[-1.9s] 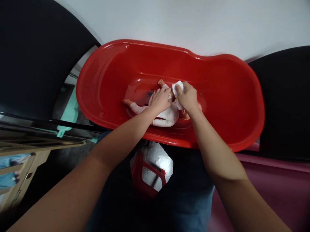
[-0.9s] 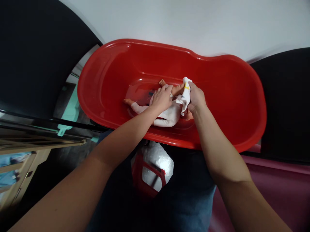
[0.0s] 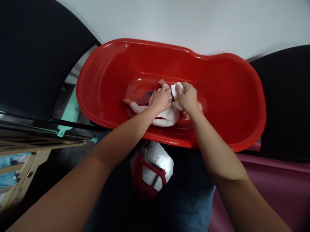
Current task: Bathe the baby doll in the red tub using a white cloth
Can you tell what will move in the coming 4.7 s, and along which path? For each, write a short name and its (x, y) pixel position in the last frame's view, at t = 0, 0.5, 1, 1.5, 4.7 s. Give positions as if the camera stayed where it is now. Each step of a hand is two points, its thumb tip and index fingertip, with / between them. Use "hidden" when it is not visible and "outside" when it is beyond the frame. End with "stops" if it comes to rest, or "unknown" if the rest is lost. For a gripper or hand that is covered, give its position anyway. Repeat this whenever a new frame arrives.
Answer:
white cloth with yellow stripe: (177, 91) (178, 94) (179, 95) (175, 89) (187, 87)
left hand: (168, 99)/(171, 91) (169, 99)/(171, 91) (169, 99)/(172, 91) (170, 97)/(172, 88) (176, 102)/(173, 96)
right hand: (176, 82)/(178, 89) (177, 82)/(179, 90) (179, 80)/(180, 89) (174, 83)/(176, 88) (191, 74)/(182, 82)

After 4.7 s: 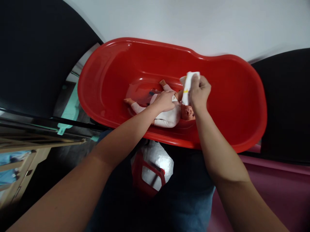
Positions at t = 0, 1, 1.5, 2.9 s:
white cloth with yellow stripe: (189, 87) (184, 95) (178, 90) (183, 88)
left hand: (178, 102)/(175, 96) (172, 99)/(175, 93) (172, 100)/(173, 93) (176, 98)/(172, 95)
right hand: (193, 74)/(184, 82) (186, 78)/(186, 90) (176, 85)/(178, 89) (185, 80)/(183, 86)

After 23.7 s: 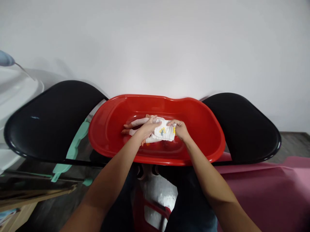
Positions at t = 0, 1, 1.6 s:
white cloth with yellow stripe: (165, 131) (179, 121) (183, 126)
left hand: (161, 121)/(159, 116) (173, 135)/(168, 121) (172, 135)/(169, 121)
right hand: (170, 125)/(168, 124) (182, 116)/(185, 118) (196, 135)/(194, 128)

